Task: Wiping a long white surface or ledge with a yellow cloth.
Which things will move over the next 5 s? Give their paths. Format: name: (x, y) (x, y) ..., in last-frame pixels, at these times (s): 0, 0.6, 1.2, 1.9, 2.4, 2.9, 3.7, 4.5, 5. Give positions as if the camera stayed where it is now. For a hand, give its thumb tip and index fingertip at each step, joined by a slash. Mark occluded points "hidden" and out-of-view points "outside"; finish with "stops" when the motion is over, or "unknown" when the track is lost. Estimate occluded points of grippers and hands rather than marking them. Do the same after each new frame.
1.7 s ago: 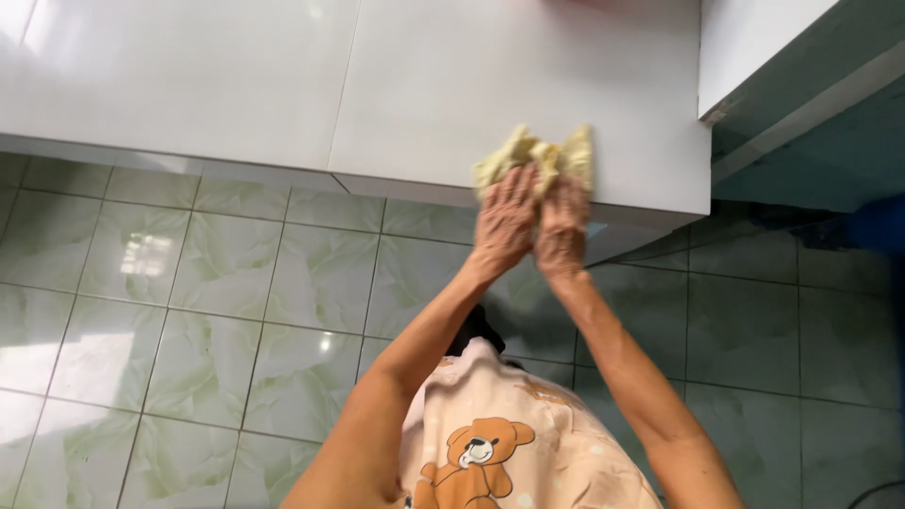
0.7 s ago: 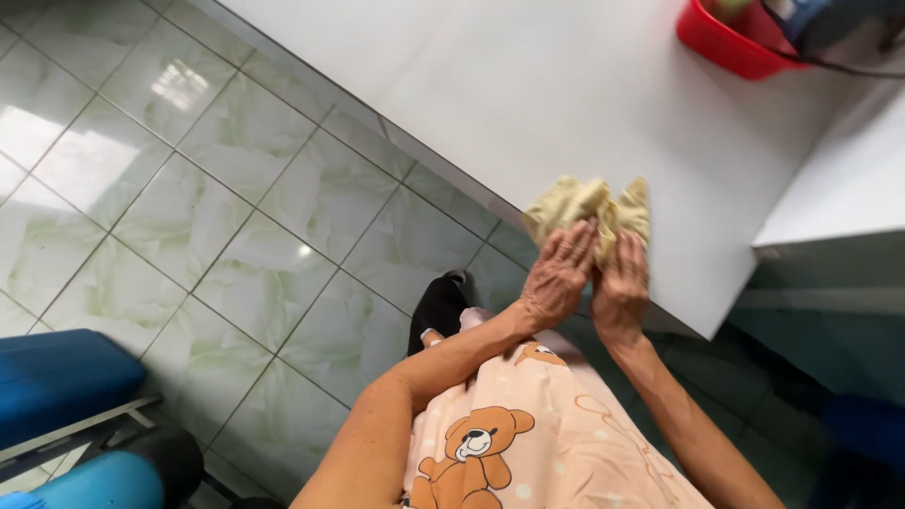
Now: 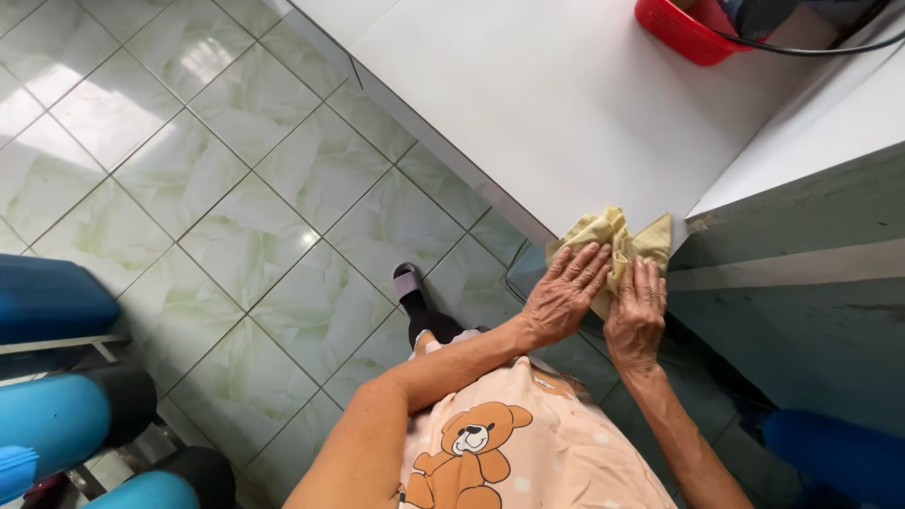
yellow cloth: (617, 240) (508, 173) (399, 105) (281, 14) outside outside outside outside outside
left hand: (581, 295)/(606, 259) (491, 226)/(480, 191) (393, 139)/(377, 133) (302, 35)/(285, 27) outside outside outside outside outside
right hand: (617, 293)/(628, 264) (503, 215)/(504, 183) (409, 147)/(397, 106) (308, 43)/(298, 0) outside outside outside outside outside

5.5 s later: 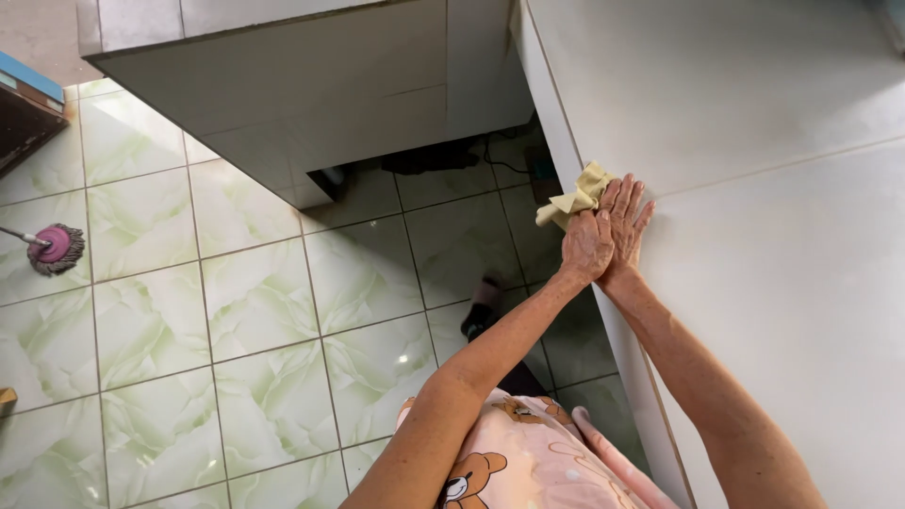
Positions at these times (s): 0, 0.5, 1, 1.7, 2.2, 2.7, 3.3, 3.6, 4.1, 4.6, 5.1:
yellow cloth: (577, 194) (499, 99) (465, 38) (455, 138) (487, 154) (512, 141) (481, 56) (484, 26) (479, 54) (463, 89) (454, 18)
left hand: (607, 212)/(596, 220) (522, 110)/(519, 126) (470, 34)/(482, 55) (452, 128)/(464, 138) (471, 133)/(481, 118) (499, 142)/(507, 155) (467, 63)/(485, 69) (460, 42)/(480, 47) (465, 74)/(481, 75) (453, 90)/(465, 91) outside/(453, 10)
right hand: (576, 221)/(618, 180) (504, 123)/(531, 77) (469, 63)/(492, 25) (458, 140)/(475, 139) (510, 173)/(513, 165) (500, 101)/(518, 114) (482, 44)/(495, 50) (472, 9)/(481, 10) (472, 33)/(483, 39) (474, 86)/(474, 87) (479, 36)/(473, 30)

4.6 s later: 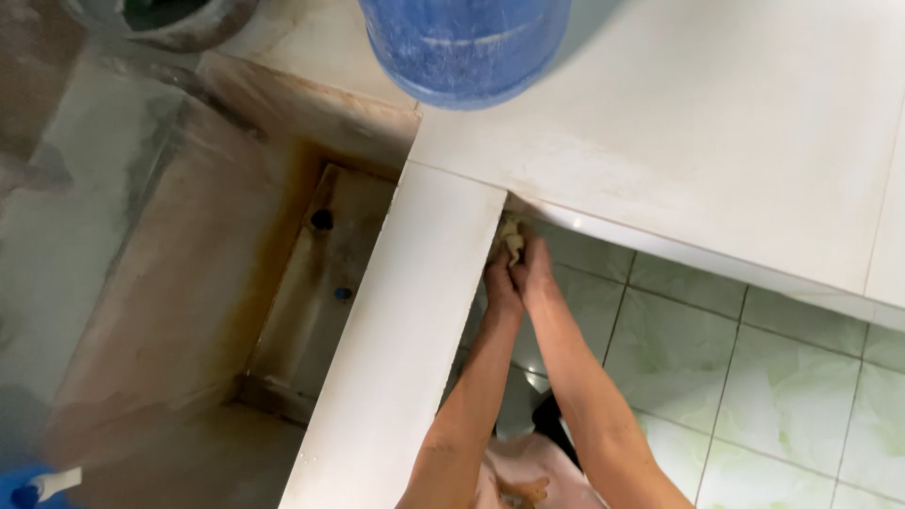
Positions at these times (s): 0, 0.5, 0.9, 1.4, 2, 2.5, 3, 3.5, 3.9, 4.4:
yellow cloth: (509, 238) (535, 232) (536, 262) (561, 256) (686, 212) (426, 324) (523, 162) (500, 309) (505, 220) (473, 282)
left hand: (504, 248)/(506, 235) (534, 251)/(536, 230) (526, 273)/(540, 265) (558, 297)/(548, 265) (585, 317)/(590, 302) (592, 321)/(594, 307) (470, 222)/(469, 169) (482, 342)/(485, 329) (498, 211)/(499, 202) (474, 291)/(481, 278)
right hand: (522, 228)/(515, 226) (562, 217)/(538, 213) (554, 269)/(539, 262) (587, 260)/(573, 245) (631, 226)/(652, 205) (442, 346)/(435, 344) (503, 179)/(500, 154) (495, 337)/(492, 318) (512, 218)/(507, 195) (495, 293)/(489, 284)

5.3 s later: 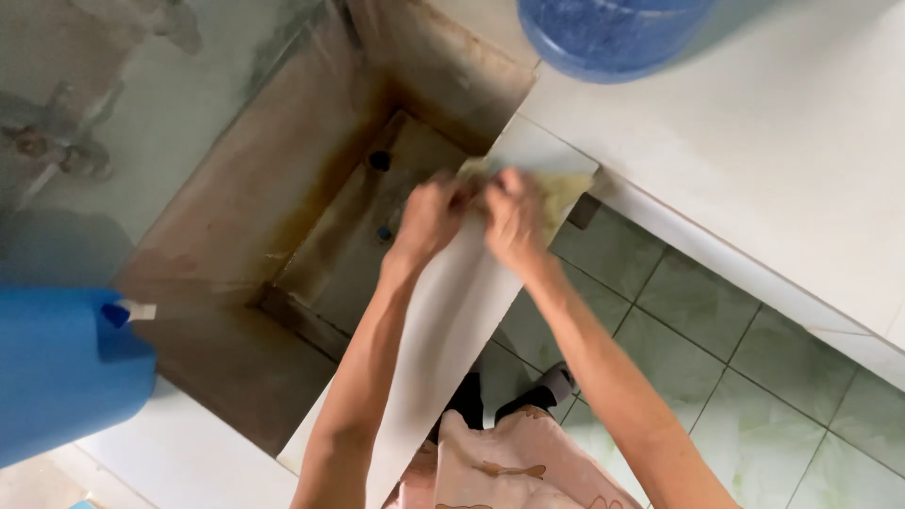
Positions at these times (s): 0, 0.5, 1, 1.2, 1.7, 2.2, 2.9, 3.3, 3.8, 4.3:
yellow cloth: (532, 188) (560, 151) (540, 236) (558, 183) (756, 207) (869, 234) (660, 173) (667, 153) (627, 271) (741, 340)
left hand: (462, 201)/(468, 193) (521, 151)/(526, 140) (495, 267)/(493, 255) (516, 201)/(516, 193) (736, 193)/(750, 181) (842, 258)/(842, 245) (621, 189)/(633, 182) (622, 128)/(625, 123) (609, 265)/(587, 234) (706, 324)/(704, 324)
right hand: (485, 205)/(483, 196) (529, 159)/(525, 146) (516, 259)/(500, 238) (541, 199)/(532, 181) (749, 205)/(770, 179) (849, 252)/(866, 237) (657, 198)/(653, 174) (641, 127)/(644, 112) (644, 274)/(650, 262) (795, 363)/(792, 348)

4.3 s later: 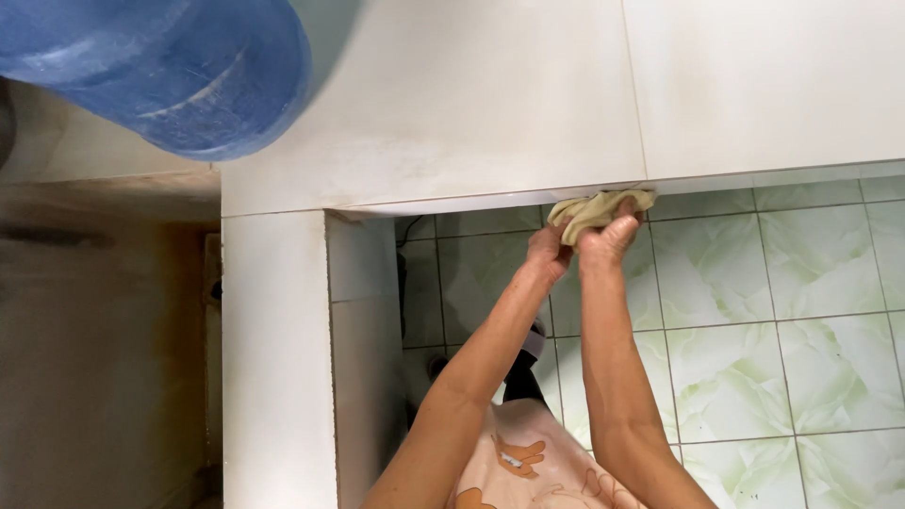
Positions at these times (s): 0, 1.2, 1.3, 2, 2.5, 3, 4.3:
yellow cloth: (597, 212) (582, 186) (592, 187) (423, 200) (552, 202) (627, 192) (415, 222)
left hand: (567, 215)/(569, 214) (564, 185)/(564, 185) (565, 196)/(569, 190) (427, 228)/(444, 220) (526, 215)/(540, 206) (578, 197)/(584, 200) (413, 247)/(421, 233)
right hand: (636, 209)/(632, 196) (624, 165)/(615, 157) (628, 164)/(622, 157) (434, 186)/(462, 180) (582, 193)/(587, 190) (580, 171)/(579, 166) (427, 209)/(420, 200)

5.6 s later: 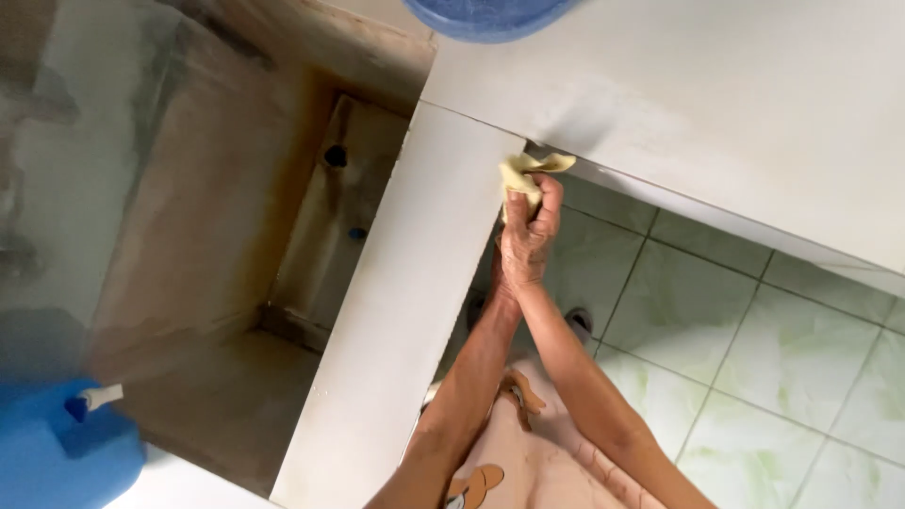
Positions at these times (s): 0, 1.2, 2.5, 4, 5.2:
yellow cloth: (526, 177) (484, 277) (460, 404) (518, 231) (533, 240)
left hand: (498, 226)/(509, 208) (479, 302)/(484, 293) (450, 443)/(462, 423) (510, 267)/(505, 246) (523, 290)/(520, 275)
right hand: (510, 206)/(526, 189) (483, 303)/(482, 292) (449, 455)/(451, 435) (516, 215)/(526, 206) (523, 246)/(532, 225)

